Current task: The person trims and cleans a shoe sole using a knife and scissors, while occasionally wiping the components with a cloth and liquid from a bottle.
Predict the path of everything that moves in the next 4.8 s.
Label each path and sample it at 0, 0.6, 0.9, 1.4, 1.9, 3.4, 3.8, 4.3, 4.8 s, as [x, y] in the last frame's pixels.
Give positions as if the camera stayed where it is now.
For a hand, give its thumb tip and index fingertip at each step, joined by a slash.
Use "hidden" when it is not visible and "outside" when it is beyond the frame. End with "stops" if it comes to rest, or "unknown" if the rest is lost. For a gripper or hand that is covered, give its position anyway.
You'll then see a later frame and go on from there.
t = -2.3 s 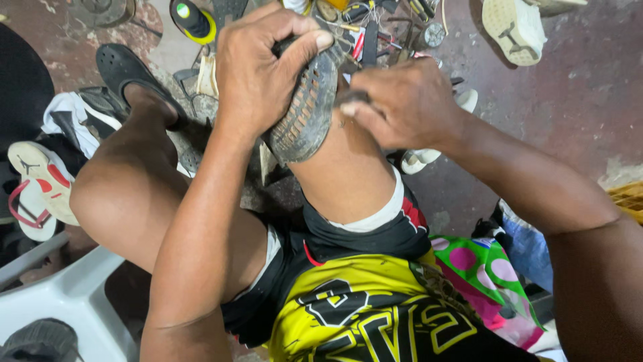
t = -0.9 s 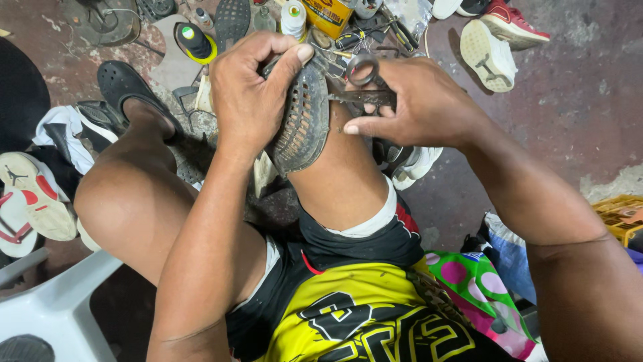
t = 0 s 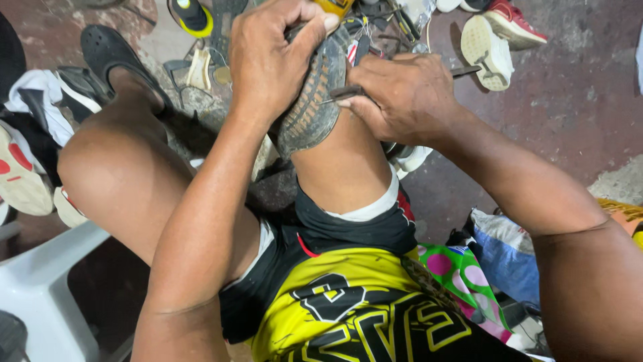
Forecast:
gray perforated rubber sole: [313, 93] [314, 90] [314, 91] [317, 94] [316, 90] [318, 78] [318, 79] [315, 83] [314, 85]
metal scissors and knife: [354, 92] [350, 110] [352, 108] [357, 91] [391, 59] [363, 97] [367, 82] [366, 78] [361, 93]
left hand: [329, 20]/[317, 21] [330, 14]/[318, 15] [330, 15]/[317, 15] [328, 18]/[318, 19] [326, 19]/[316, 19] [327, 35]/[302, 30] [325, 35]/[304, 27] [319, 38]/[298, 36] [319, 40]/[298, 36]
right hand: [349, 115]/[356, 93] [350, 124]/[353, 101] [349, 117]/[357, 98] [350, 111]/[359, 92] [366, 94]/[381, 70] [355, 104]/[365, 94] [354, 93]/[363, 85] [354, 94]/[362, 84] [353, 102]/[361, 89]

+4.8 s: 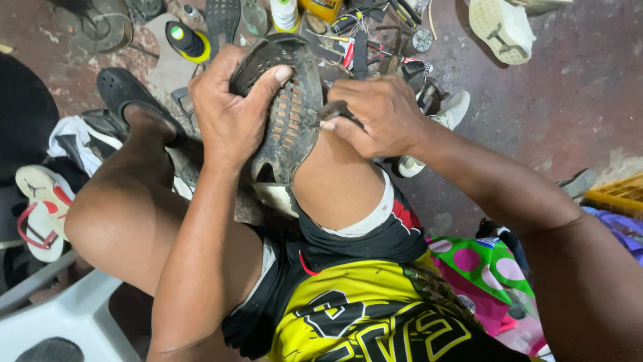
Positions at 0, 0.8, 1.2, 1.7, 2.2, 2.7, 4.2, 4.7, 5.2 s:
gray perforated rubber sole: [286, 111] [293, 105] [292, 110] [293, 110] [285, 104] [285, 103] [287, 85] [296, 81] [295, 87]
metal scissors and knife: [336, 110] [336, 98] [345, 70] [345, 85] [338, 86] [361, 59] [330, 73] [331, 108] [336, 97]
left hand: [283, 68]/[263, 67] [292, 59]/[267, 67] [290, 68]/[267, 70] [288, 66]/[265, 66] [285, 64]/[268, 63] [284, 63]/[264, 64] [292, 40]/[271, 6] [298, 37]/[275, 10] [303, 61]/[266, 8]
right hand: [328, 120]/[336, 105] [328, 121]/[335, 102] [332, 95]/[342, 79] [334, 106]/[341, 91] [329, 111]/[339, 99] [333, 95]/[348, 70] [325, 94]/[338, 73] [327, 119]/[336, 103] [331, 115]/[339, 90]

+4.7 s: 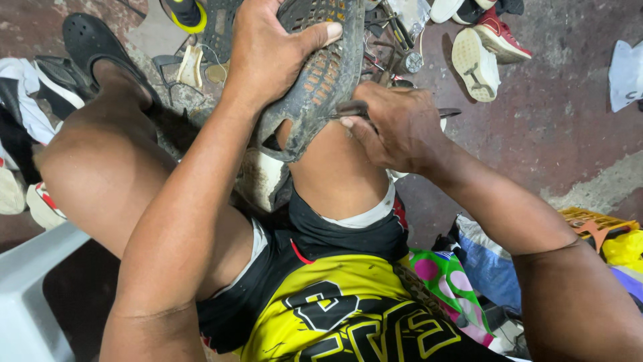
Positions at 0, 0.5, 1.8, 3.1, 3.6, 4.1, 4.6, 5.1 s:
gray perforated rubber sole: [320, 75] [320, 81] [323, 73] [321, 74] [320, 68] [324, 63] [333, 32] [349, 22]
metal scissors and knife: [353, 109] [358, 99] [351, 95] [342, 101] [330, 116] [415, 45] [431, 27] [447, 24]
black sneaker with white underside: [263, 179] [263, 179] [263, 179] [263, 179] [263, 179] [263, 179] [263, 179] [260, 149]
left hand: [332, 33]/[314, 0] [335, 57]/outside [333, 41]/[293, 4] [327, 44]/[295, 2] [326, 35]/[292, 15] [314, 27]/outside [302, 109]/[297, 61] [293, 151]/[283, 83]
right hand: [347, 119]/[358, 105] [351, 115]/[363, 93] [345, 115]/[354, 99] [345, 113]/[350, 94] [341, 125]/[342, 104] [374, 65]/[391, 44] [382, 49]/[395, 39] [406, 25]/[428, 8]

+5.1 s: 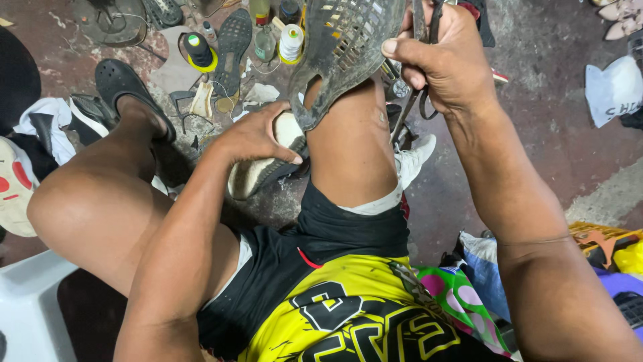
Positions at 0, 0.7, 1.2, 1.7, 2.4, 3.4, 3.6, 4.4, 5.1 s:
gray perforated rubber sole: [344, 45] [335, 92] [299, 90] [288, 95] [287, 88] [284, 97] [284, 93] [283, 96] [278, 95]
metal scissors and knife: [424, 45] [406, 84] [364, 76] [331, 95] [324, 127] [313, 145] [318, 109] [320, 109] [357, 64]
black sneaker with white underside: [266, 159] [248, 275] [249, 268] stops
left hand: [296, 162]/[287, 103] [315, 220]/[254, 163] [290, 101]/[246, 66] [284, 78]/[286, 63] [280, 78]/[281, 62] [275, 74]/[277, 62] [274, 73]/[277, 60] [272, 73]/[277, 65] [266, 77]/[273, 70]
right hand: [390, 47]/[407, 33] [388, 68]/[397, 58] [339, 72]/[341, 49] [325, 108]/[335, 89] [321, 130]/[326, 116] [314, 148]/[317, 132] [315, 130]/[319, 117] [312, 126]/[318, 112] [333, 91]/[346, 86]

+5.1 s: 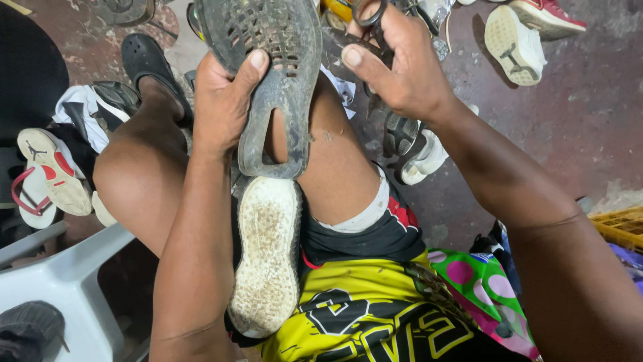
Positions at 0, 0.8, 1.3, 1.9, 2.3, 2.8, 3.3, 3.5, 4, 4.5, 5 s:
metal scissors and knife: [370, 25] [334, 61] [321, 91] [328, 73] [334, 78] [337, 84] [335, 87] [339, 75] [329, 117] [331, 108] [333, 121]
left hand: [262, 53]/[272, 43] [267, 59]/[269, 41] [261, 52]/[263, 37] [258, 53]/[263, 38] [259, 55]/[263, 42] [258, 56]/[263, 47] [258, 60]/[260, 49] [260, 58]/[262, 45] stops
right hand: [342, 62]/[359, 53] [328, 85]/[341, 52] [315, 97]/[323, 76] [321, 87]/[327, 62] [327, 88]/[340, 70] [330, 95]/[338, 79] [332, 101]/[339, 79] [334, 99]/[343, 80] [335, 121]/[340, 101] [336, 125]/[337, 102] [337, 132]/[343, 116]

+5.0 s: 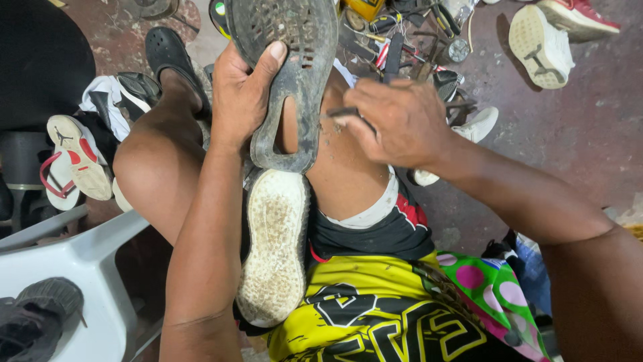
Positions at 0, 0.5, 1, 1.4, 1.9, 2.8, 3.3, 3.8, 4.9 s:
gray perforated rubber sole: [293, 65] [296, 66] [300, 67] [301, 72] [303, 71] [301, 67] [310, 62] [305, 64] [319, 64]
metal scissors and knife: [345, 113] [345, 119] [345, 90] [337, 98] [339, 106] [336, 105] [331, 123] [349, 41] [316, 55]
left hand: [279, 46]/[282, 35] [291, 92]/[290, 57] [285, 56]/[288, 45] [289, 53]/[291, 49] [288, 49]/[294, 43] [288, 52]/[289, 40] [293, 37]/[273, 50] [281, 41]/[294, 45] [315, 20]/[312, 39]
right hand: [348, 124]/[354, 108] [347, 132]/[353, 111] [340, 104]/[349, 87] [336, 115]/[347, 103] [339, 116]/[348, 99] [337, 115]/[347, 98] [333, 133]/[335, 113] [340, 77]/[353, 54] [321, 72]/[335, 52]

